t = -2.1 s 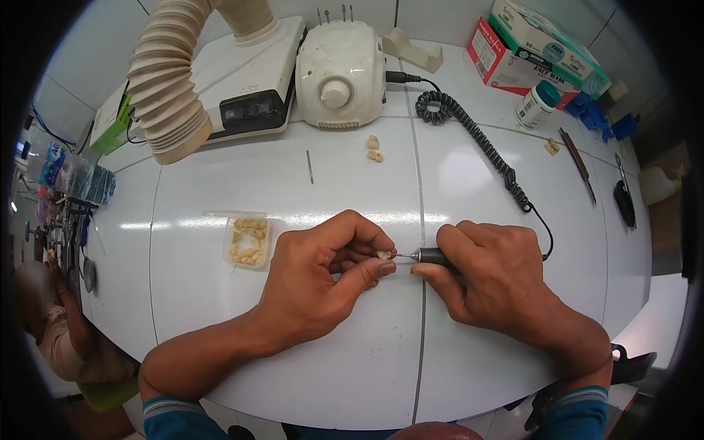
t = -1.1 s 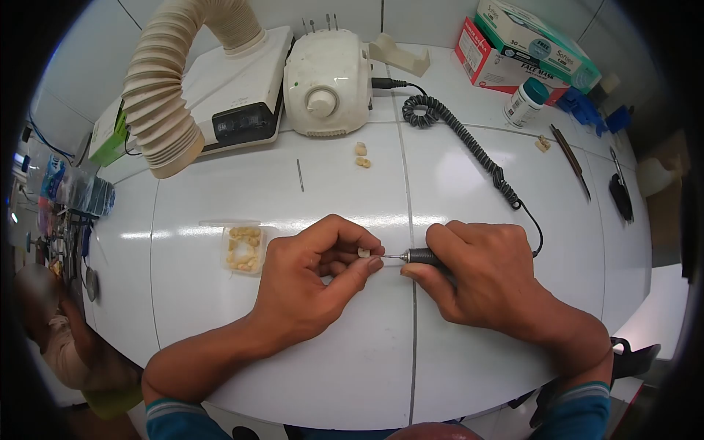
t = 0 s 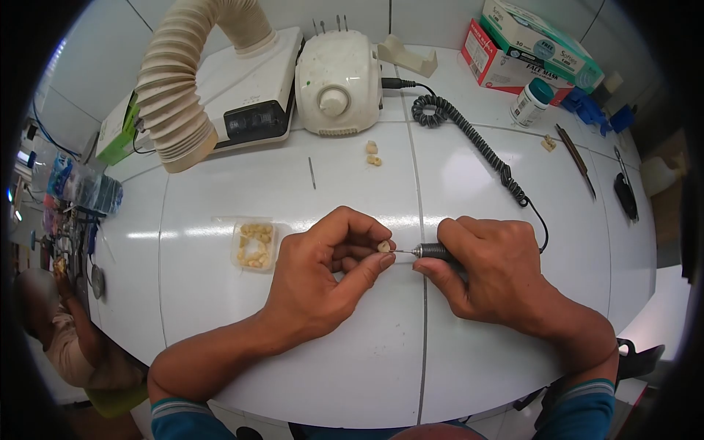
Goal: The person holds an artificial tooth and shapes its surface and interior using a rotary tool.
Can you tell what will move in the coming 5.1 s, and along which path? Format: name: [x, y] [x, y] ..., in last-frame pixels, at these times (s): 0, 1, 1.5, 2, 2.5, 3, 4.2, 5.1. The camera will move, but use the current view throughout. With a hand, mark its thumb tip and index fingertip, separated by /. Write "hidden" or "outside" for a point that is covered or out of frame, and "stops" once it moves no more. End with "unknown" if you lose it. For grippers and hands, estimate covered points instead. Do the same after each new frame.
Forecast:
left hand: [381, 260]/[380, 238] [390, 265]/[387, 244] [390, 264]/[385, 245] [382, 265]/[382, 246] [384, 266]/[381, 248] [387, 270]/[387, 250] stops

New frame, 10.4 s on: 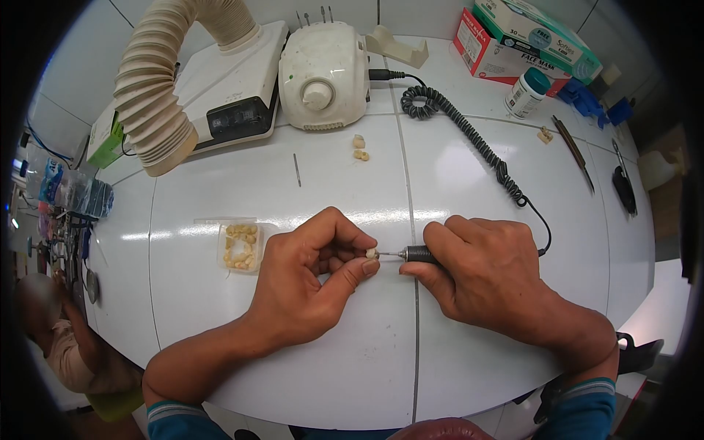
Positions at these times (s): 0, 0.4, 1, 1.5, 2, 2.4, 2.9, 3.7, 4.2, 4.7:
small ivory artificial tooth: [372, 253] [374, 256] [374, 258] [374, 256] [375, 261] [353, 233] [312, 219] [365, 274] [369, 281] [363, 282]
black corded rotary handpiece: [431, 254] [430, 255] [430, 256] [430, 255] [430, 254] [449, 227] [445, 228] [450, 335] [448, 334] [445, 360]
left hand: [371, 266]/[364, 251] [369, 272]/[366, 255] [367, 273]/[362, 258] [371, 266]/[364, 256] [371, 267]/[363, 259] [357, 241]/[353, 231] [297, 210]/[316, 224] [349, 257]/[366, 284] [353, 262]/[367, 290] [349, 262]/[368, 290]
right hand: [410, 271]/[447, 258] [409, 270]/[448, 258] [407, 270]/[447, 259] [407, 270]/[447, 259] [409, 267]/[449, 258] [418, 243]/[460, 239] [417, 242]/[457, 238] [395, 323]/[395, 303] [396, 329]/[394, 315] [412, 322]/[417, 327]

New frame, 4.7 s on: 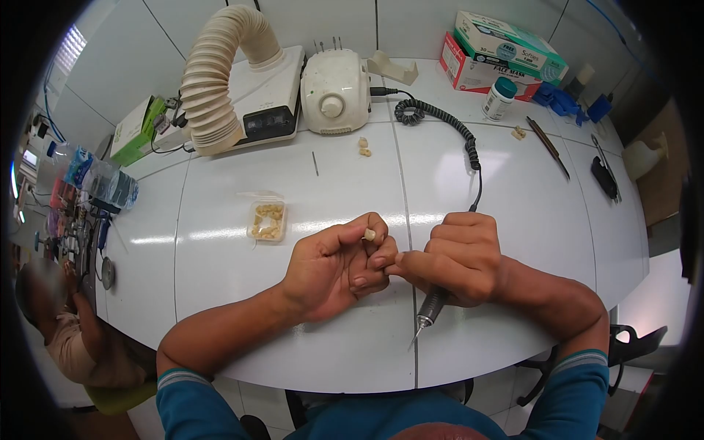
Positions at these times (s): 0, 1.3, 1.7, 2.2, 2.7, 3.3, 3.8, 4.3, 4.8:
small ivory artificial tooth: [368, 234] [374, 211] [375, 216] stops
black corded rotary handpiece: [437, 296] [418, 212] [417, 214] stops
left hand: [358, 220]/[372, 239] [368, 220]/[367, 209] [370, 221]/[368, 216] [371, 219]/[367, 215] [369, 220]/[366, 216] [369, 222]/[367, 219] stops
right hand: [407, 266]/[411, 266] [412, 223]/[428, 213] [410, 223]/[426, 214] [409, 224]/[428, 215] [409, 223]/[428, 215] [409, 223]/[429, 218] stops

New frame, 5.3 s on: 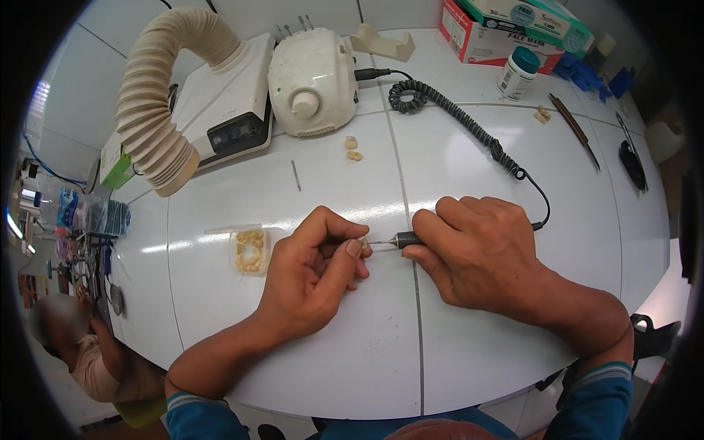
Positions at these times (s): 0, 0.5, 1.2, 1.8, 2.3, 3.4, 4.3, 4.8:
left hand: [356, 246]/[359, 237] [366, 257]/[363, 236] [372, 264]/[372, 242] [366, 261]/[364, 244] [367, 265]/[369, 250] [365, 267]/[368, 252] [361, 251]/[363, 232] [363, 260]/[363, 240]

